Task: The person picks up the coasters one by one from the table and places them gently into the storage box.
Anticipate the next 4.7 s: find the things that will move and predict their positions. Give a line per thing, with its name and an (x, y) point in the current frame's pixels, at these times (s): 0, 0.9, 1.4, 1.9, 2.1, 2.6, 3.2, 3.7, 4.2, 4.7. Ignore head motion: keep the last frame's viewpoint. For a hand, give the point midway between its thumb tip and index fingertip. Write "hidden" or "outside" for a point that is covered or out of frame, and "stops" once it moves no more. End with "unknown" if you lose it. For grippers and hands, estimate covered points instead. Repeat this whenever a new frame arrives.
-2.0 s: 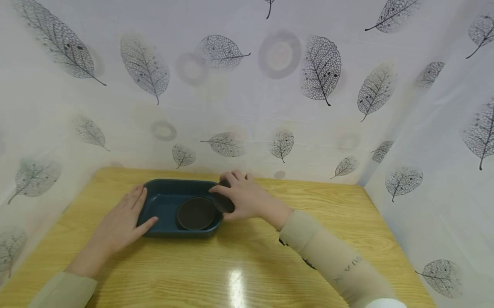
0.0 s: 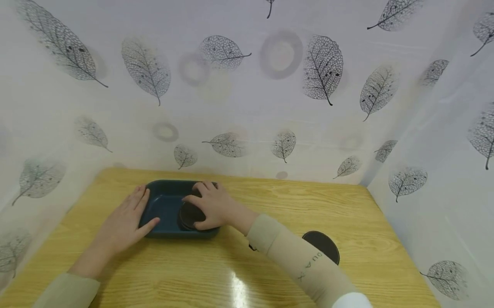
right hand: (188, 212) (215, 218) (238, 224) (260, 228) (270, 231) (292, 239) (305, 250) stops

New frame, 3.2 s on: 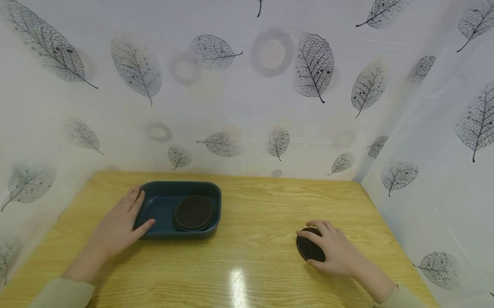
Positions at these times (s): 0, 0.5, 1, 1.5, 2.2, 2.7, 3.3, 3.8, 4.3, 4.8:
round dark coaster: (313, 246) (312, 245) (312, 244) (308, 242) (284, 224) (259, 207) (231, 196) (208, 195) (190, 199) (185, 207)
right hand: (300, 247) (300, 249) (300, 248) (300, 247) (277, 227) (252, 211) (224, 200) (201, 198) (184, 204) (177, 211)

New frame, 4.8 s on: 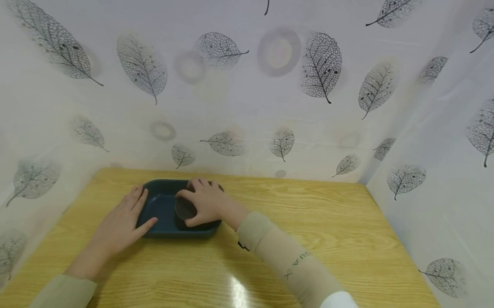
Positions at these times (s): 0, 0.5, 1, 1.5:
right hand: (180, 210) (180, 212) (188, 210) (207, 212)

